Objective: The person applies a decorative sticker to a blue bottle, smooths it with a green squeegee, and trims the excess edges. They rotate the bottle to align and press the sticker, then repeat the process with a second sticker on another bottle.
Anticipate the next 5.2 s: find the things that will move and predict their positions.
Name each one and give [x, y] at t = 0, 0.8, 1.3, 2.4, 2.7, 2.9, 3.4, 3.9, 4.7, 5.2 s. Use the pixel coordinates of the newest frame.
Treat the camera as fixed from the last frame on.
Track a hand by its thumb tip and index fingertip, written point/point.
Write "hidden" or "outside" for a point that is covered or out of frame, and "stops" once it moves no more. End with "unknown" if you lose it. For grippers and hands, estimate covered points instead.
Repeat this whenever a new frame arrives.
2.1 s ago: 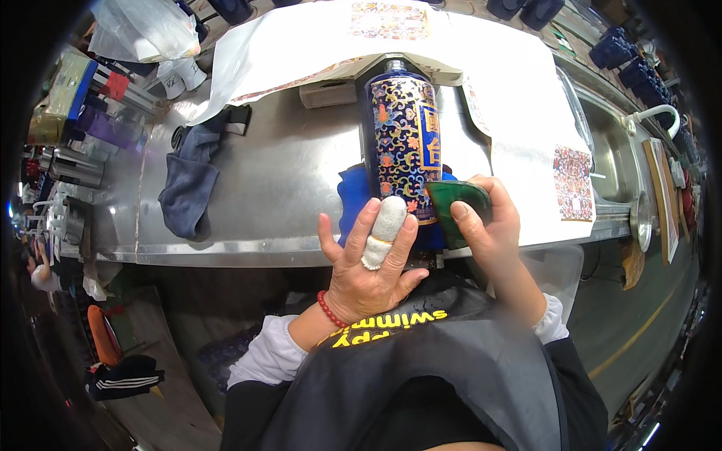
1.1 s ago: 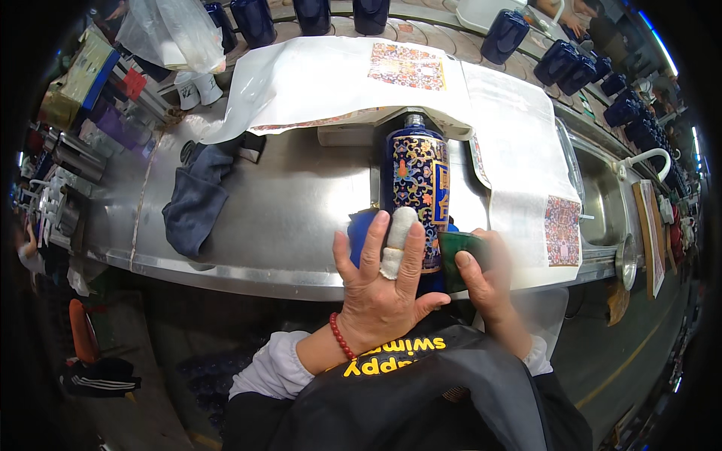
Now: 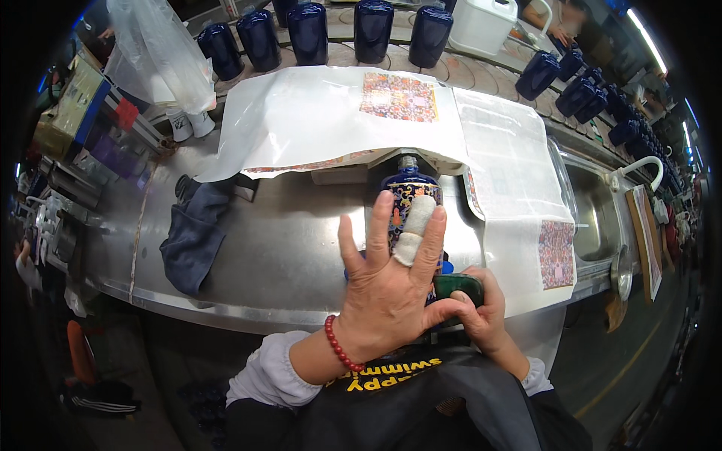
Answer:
green squeegee: [457, 290] [451, 295] [465, 157] [454, 240] [469, 253] [439, 351] [435, 347] [444, 300] [438, 231] [464, 219]
left hand: [463, 303]/[428, 211] [455, 268]/[422, 183] [430, 323]/[399, 241] [415, 311]/[369, 244] [412, 312]/[367, 242] [413, 310]/[378, 244] [411, 311]/[366, 243] [393, 305]/[366, 243] [415, 312]/[380, 242] [407, 292]/[397, 196]
right hand: [451, 296]/[458, 282] [445, 298]/[452, 281] [450, 179]/[447, 165] [446, 260]/[439, 239] [451, 295]/[446, 282] [445, 328]/[437, 320] [449, 339]/[442, 331] [449, 310]/[446, 297] [449, 205]/[454, 178] [466, 201]/[467, 184]

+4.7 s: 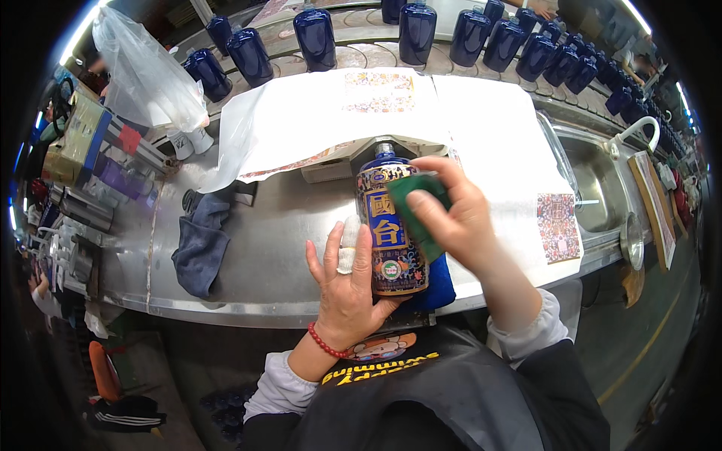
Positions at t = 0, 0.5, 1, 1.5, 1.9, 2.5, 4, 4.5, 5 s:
green squeegee: [419, 210] [446, 196] [434, 194] [454, 185] [461, 204] [451, 215] [437, 219] [436, 219] [441, 181]
left hand: [410, 294]/[365, 226] [393, 271]/[375, 181] [419, 305]/[442, 280] [410, 307]/[367, 220] [416, 282]/[390, 161] [406, 309]/[373, 216] [436, 264]/[386, 173] [432, 260]/[379, 178] [404, 223]/[376, 180]
right hand: [426, 183]/[428, 157] [444, 178]/[445, 162] [435, 178]/[435, 158] [449, 163]/[446, 149] [462, 191]/[458, 173] [452, 202]/[445, 183] [435, 206]/[433, 191] [434, 207]/[433, 192] [435, 176]/[425, 155]

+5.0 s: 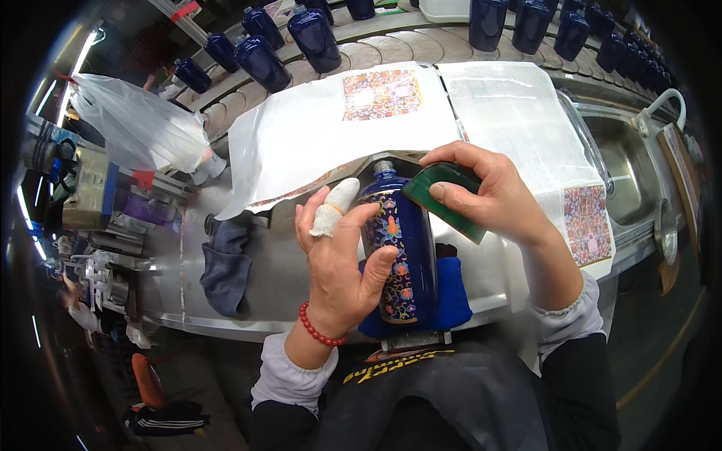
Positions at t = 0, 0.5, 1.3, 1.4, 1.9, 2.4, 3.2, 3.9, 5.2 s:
green squeegee: [446, 198] [441, 195] [438, 198] [438, 198] [439, 197] [436, 206] [436, 179] [433, 178] [439, 216]
left hand: [404, 254]/[373, 206] [405, 251]/[385, 208] [401, 249]/[383, 212] [396, 244]/[382, 209] [383, 239]/[384, 211] [381, 237]/[380, 212] [364, 225]/[379, 192] [363, 230]/[374, 199] [377, 236]/[390, 208]
right hand: [438, 194]/[426, 170] [427, 192]/[414, 168] [423, 196]/[411, 172] [423, 197]/[411, 173] [426, 196]/[415, 170] [434, 204]/[427, 177] [443, 190]/[426, 160] [439, 199]/[396, 182] [436, 201]/[431, 191]

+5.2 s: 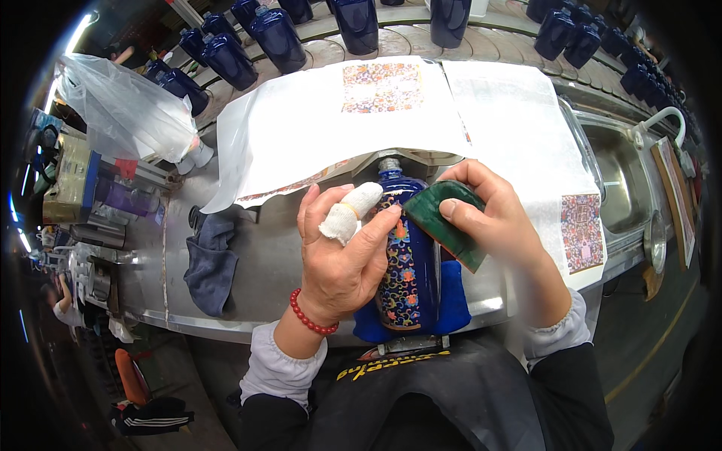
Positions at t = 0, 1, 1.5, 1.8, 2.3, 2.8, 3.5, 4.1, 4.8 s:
green squeegee: [446, 220] [444, 214] [443, 212] [458, 205] [434, 219] [436, 218] [466, 230] [465, 246] [453, 262]
left hand: [380, 238]/[396, 209] [381, 236]/[392, 209] [381, 236]/[390, 209] [380, 231]/[396, 203] [381, 234]/[389, 206] [408, 255]/[396, 209] [419, 293]/[391, 196] [436, 318]/[392, 220] [436, 350]/[404, 267]
right hand: [444, 204]/[438, 193] [441, 196]/[435, 186] [441, 201]/[432, 183] [457, 203]/[453, 175] [438, 247]/[426, 226] [452, 233]/[439, 213] [473, 241]/[471, 217] [467, 249]/[472, 227] [458, 250]/[457, 234]

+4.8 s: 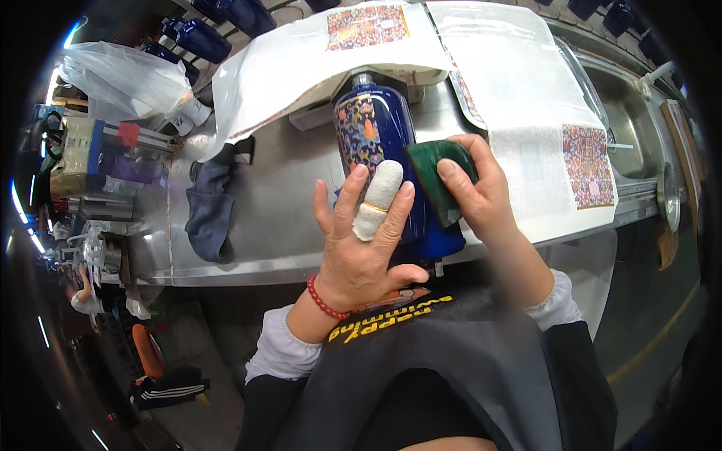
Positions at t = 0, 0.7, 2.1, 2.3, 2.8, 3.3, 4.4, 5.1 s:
left hand: [423, 274]/[384, 181] [410, 278]/[383, 197] [397, 264]/[348, 160] [421, 246]/[383, 142] [429, 208]/[398, 112] [396, 241]/[397, 188] [399, 246]/[345, 184] [393, 242]/[340, 182]
right hand: [442, 162]/[442, 149] [440, 162]/[438, 148] [439, 167]/[441, 153] [440, 166]/[442, 153] [439, 171]/[441, 155] [591, 146]/[581, 131] [592, 137]/[597, 142] [593, 144]/[600, 146]

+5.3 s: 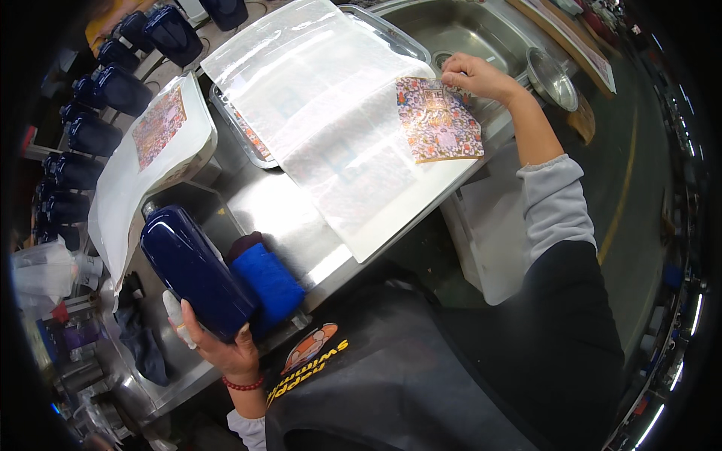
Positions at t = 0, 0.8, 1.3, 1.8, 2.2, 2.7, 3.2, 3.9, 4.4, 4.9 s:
dark blue bottle: [197, 271] [197, 270] [196, 271] [197, 271] [196, 271] [204, 271] [216, 258] [188, 286] [197, 271] [205, 259]
floral patterned sticker: [438, 121] [437, 122] [437, 121] [439, 120] [447, 83] [467, 81] [476, 70] [287, 48] [159, 386] [201, 279]
left hand: [247, 325]/[182, 302] [245, 327]/[179, 305] [247, 328]/[179, 305] [248, 327]/[180, 305] [247, 327]/[180, 306] [262, 329]/[201, 304] [272, 314]/[204, 293] [241, 329]/[164, 280] [136, 323]/[133, 299] [161, 249]/[171, 255]
right hand: [440, 79]/[444, 82] [447, 67]/[456, 85] [434, 75]/[439, 77] [439, 85]/[449, 80] [459, 43]/[473, 29] [461, 68]/[469, 63] [475, 49]/[477, 42] outside [146, 294]/[146, 257] [191, 208]/[202, 193]

